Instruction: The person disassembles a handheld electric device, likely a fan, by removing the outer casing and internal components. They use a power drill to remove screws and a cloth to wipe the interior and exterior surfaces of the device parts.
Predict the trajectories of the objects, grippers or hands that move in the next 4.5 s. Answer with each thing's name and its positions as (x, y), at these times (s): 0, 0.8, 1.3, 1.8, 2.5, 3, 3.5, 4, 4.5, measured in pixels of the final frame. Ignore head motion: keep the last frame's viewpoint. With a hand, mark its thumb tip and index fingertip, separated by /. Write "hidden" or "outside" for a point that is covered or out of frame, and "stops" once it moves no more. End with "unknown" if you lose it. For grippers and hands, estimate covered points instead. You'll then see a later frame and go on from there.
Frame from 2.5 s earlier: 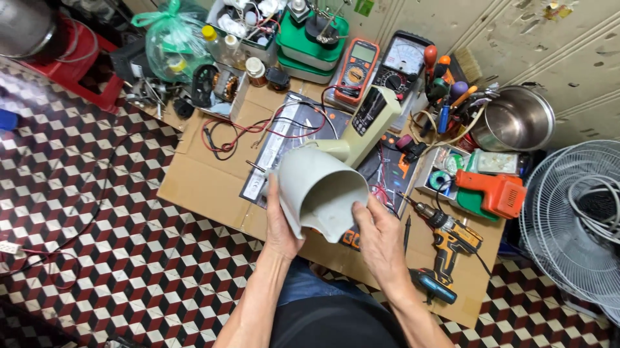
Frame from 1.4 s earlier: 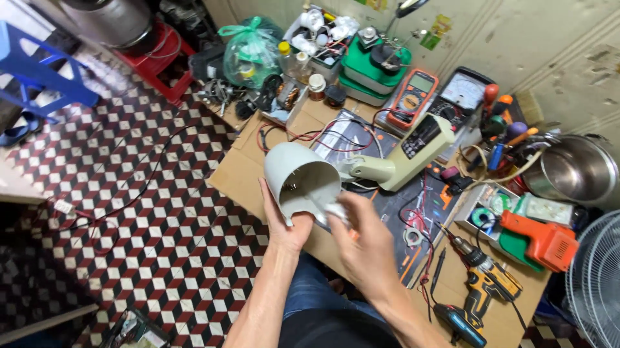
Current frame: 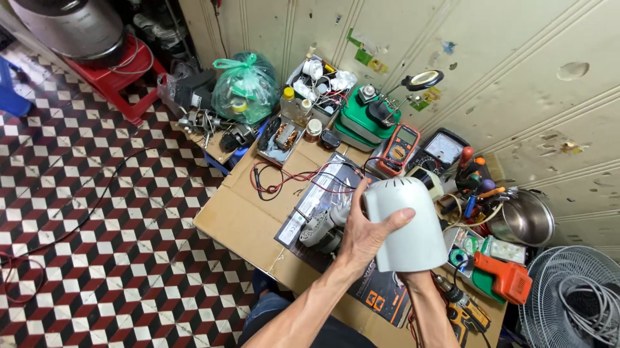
light grey vented plastic motor cover: (405, 222) (421, 226) (410, 217) (375, 197) (338, 190) (334, 189) (318, 182) (329, 185) (343, 182)
crumpled white wiping cloth: hidden hidden hidden hidden (346, 233) (335, 227) (327, 222) (340, 222) (354, 221)
left hand: (408, 218)/(365, 180) (432, 221)/(378, 181) (389, 215)/(375, 192) (326, 190)/(359, 190) (317, 187)/(343, 183) (298, 187)/(331, 184) (283, 183)/(310, 180) (291, 184)/(312, 180) (306, 181)/(328, 178)
right hand: (404, 218)/(400, 197) (435, 214)/(417, 193) (394, 217)/(400, 199) (343, 216)/(356, 187) (357, 233)/(354, 225) (326, 215)/(325, 195) (335, 213)/(328, 198) (324, 217)/(323, 197) (365, 231)/(360, 219)

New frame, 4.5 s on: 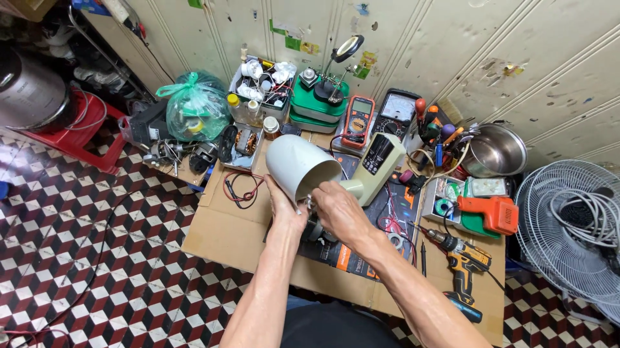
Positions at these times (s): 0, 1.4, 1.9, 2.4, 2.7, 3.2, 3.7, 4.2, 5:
light grey vented plastic motor cover: (301, 167) (311, 168) (322, 171) (327, 173) (338, 185) (341, 188) (325, 193) (335, 181) (312, 209)
crumpled white wiping cloth: (309, 201) hidden (335, 198) hidden hidden hidden (350, 201) (348, 199) hidden
left hand: (263, 176)/(287, 167) (271, 172)/(300, 166) (281, 175)/(302, 173) (286, 175)/(309, 172) (296, 181)/(318, 183) (301, 182)/(322, 182) (288, 184)/(311, 188) (293, 184)/(308, 182) (279, 216)/(296, 199)
right hand: (322, 207)/(314, 197) (313, 201)/(307, 191) (349, 200)/(343, 192) (341, 212)/(336, 206) (324, 194)/(318, 177) (339, 205)/(328, 188) (356, 203)/(357, 194) (354, 196)/(355, 193) (332, 236)/(325, 224)

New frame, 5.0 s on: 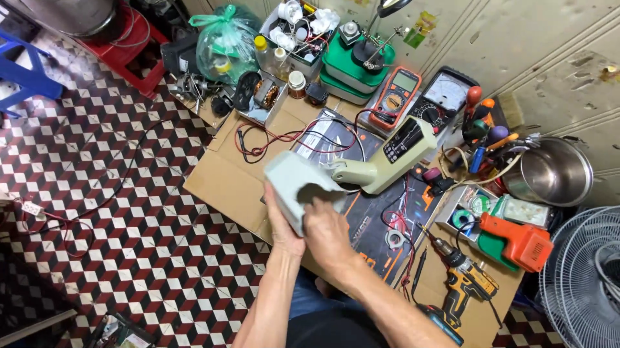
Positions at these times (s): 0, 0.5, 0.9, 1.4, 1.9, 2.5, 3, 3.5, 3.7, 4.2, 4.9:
light grey vented plastic motor cover: (301, 189) (332, 200) (300, 200) (308, 199) (307, 201) (284, 191) (309, 201) (311, 199) (317, 199) (332, 204) (332, 203)
crumpled white wiping cloth: hidden hidden (331, 218) (328, 213) (325, 209) (296, 223) hidden hidden hidden hidden hidden
left hand: (261, 187)/(289, 174) (288, 192)/(313, 181) (262, 187)/(290, 178) (270, 187)/(292, 180) (269, 182)/(291, 180) (245, 194)/(272, 176) (271, 196)/(297, 189) (279, 186)/(302, 182) (283, 184)/(305, 182) (301, 185)/(320, 186) (304, 182)/(320, 184)
right hand: (316, 224)/(313, 209) (317, 211)/(310, 200) (337, 222)/(334, 215) (316, 219)/(316, 214) (332, 207)/(335, 200) (301, 218)/(303, 216) (298, 218)/(293, 203) (325, 228)/(313, 215) (322, 219)/(316, 211) (315, 209)/(310, 194) (315, 203)/(311, 186)

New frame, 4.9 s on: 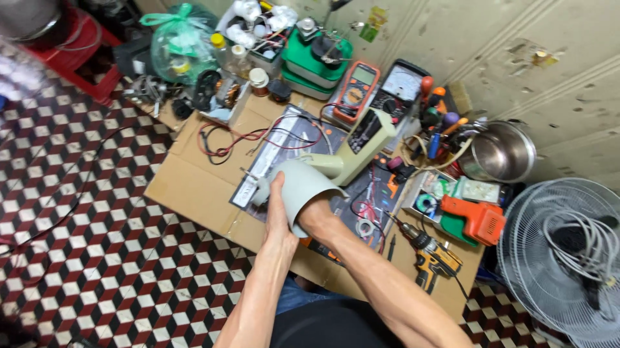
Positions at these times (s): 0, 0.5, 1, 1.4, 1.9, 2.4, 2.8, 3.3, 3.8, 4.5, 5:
light grey vented plastic motor cover: (305, 192) (314, 189) (336, 178) (339, 186) (339, 185) (340, 190) (374, 192) (395, 192) (385, 184) (372, 189) (372, 189)
crumpled white wiping cloth: hidden hidden (364, 231) (370, 228) (363, 238) (366, 252) (379, 275) (389, 274) (377, 256) (325, 247) (307, 245)
left hand: (276, 173)/(292, 175) (293, 171)/(301, 173) (308, 150)/(330, 157) (313, 159)/(338, 173) (315, 158)/(341, 178) (323, 158)/(347, 183) (372, 211)/(360, 165) (381, 217)/(387, 170) (374, 210)/(368, 167) (243, 181)/(246, 182) (263, 203)/(265, 168)
right hand: (288, 194)/(284, 177) (321, 218)/(316, 205) (371, 235)/(371, 228) (377, 233)/(376, 225) (368, 244)/(372, 237) (371, 256)/(374, 250) (384, 280)/(386, 273) (394, 279)/(394, 273) (384, 260)/(382, 254) (330, 250)/(332, 243) (310, 248)/(315, 243)

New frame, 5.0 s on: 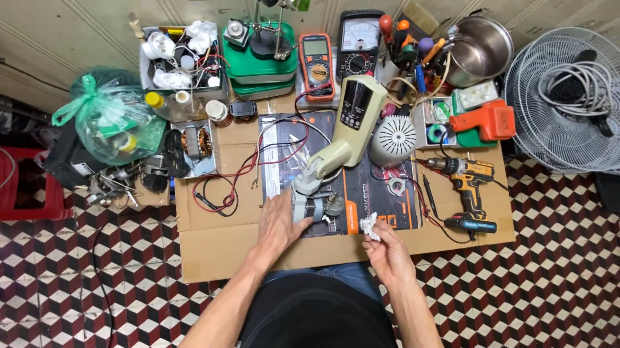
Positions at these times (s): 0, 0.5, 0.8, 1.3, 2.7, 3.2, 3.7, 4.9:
crumpled white wiping cloth: (369, 226) (344, 210) (332, 205) (345, 203) hidden hidden (327, 199) hidden
left hand: (308, 217)/(287, 185) (309, 185)/(294, 175) (308, 182)/(297, 174) (308, 181)/(297, 175) (307, 180)/(297, 173) (308, 179)/(299, 172) stops
right hand: (375, 228)/(373, 220) (351, 212)/(347, 208) (329, 206)/(335, 201) (346, 205)/(350, 199) (313, 206)/(311, 197) (315, 206)/(311, 197) (332, 199)/(331, 195) (317, 200)/(319, 197)

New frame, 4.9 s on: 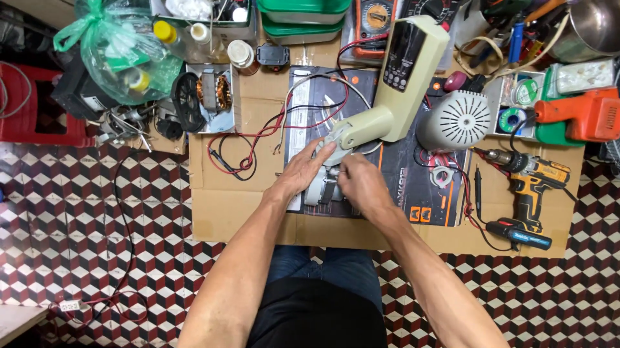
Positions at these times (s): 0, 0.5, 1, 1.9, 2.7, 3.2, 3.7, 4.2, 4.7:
crumpled white wiping cloth: hidden hidden (334, 172) (322, 200) hidden hidden hidden (370, 150) (364, 170)
cream fan body with control panel and exposed motor: (366, 127) (364, 124) (361, 131) (318, 218) (394, 162) (390, 152) (368, 156) (353, 188) (337, 197)
left hand: (332, 145)/(323, 139) (328, 143)/(312, 133) (289, 200)/(300, 189) (267, 266)/(247, 239) (385, 194)/(331, 145) (345, 175)/(333, 127) (410, 174)/(319, 135) (358, 194)/(294, 160) (350, 203)/(283, 177)
right hand: (342, 173)/(344, 170) (343, 164)/(343, 159) (340, 176)/(339, 168) (324, 204)/(320, 202) (405, 153)/(386, 147) (404, 140)/(387, 132) (385, 145)/(367, 142) (385, 147)/(378, 143) (366, 175)/(360, 167)

